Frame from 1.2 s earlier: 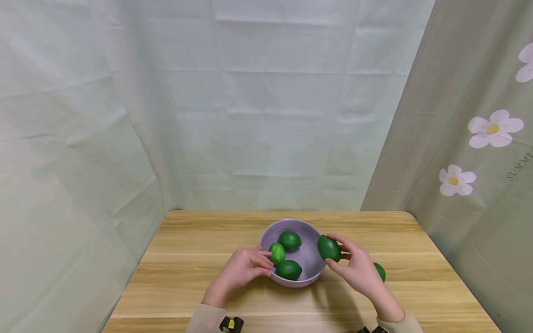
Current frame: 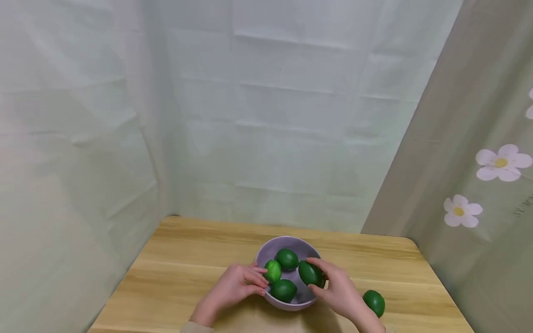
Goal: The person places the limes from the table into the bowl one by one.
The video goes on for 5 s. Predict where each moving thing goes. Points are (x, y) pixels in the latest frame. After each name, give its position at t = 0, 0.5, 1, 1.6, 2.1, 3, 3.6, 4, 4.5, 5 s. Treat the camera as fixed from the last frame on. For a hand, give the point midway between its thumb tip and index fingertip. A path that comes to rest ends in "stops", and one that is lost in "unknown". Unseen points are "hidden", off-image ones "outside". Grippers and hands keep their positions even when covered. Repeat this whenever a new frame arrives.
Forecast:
dark green lime: (311, 273) (310, 273) (305, 272) (304, 272) (301, 273) (296, 276) (297, 277) (297, 277) (297, 272) (297, 272)
right hand: (298, 275) (297, 274) (292, 272) (292, 273) (289, 274) (284, 277) (284, 277) (285, 277) (302, 272) (355, 266)

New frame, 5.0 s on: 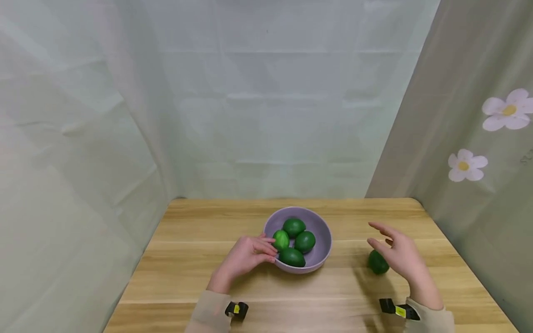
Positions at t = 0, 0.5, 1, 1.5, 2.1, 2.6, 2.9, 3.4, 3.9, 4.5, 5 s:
dark green lime: (378, 261) (378, 261) (378, 261) (378, 261) (378, 261) (378, 261) (379, 261) (378, 261) (376, 257) (362, 248) (352, 245)
right hand: (360, 231) (376, 244) (372, 249) (367, 252) (367, 255) (367, 255) (367, 255) (366, 254) (364, 250) (351, 241) (340, 238)

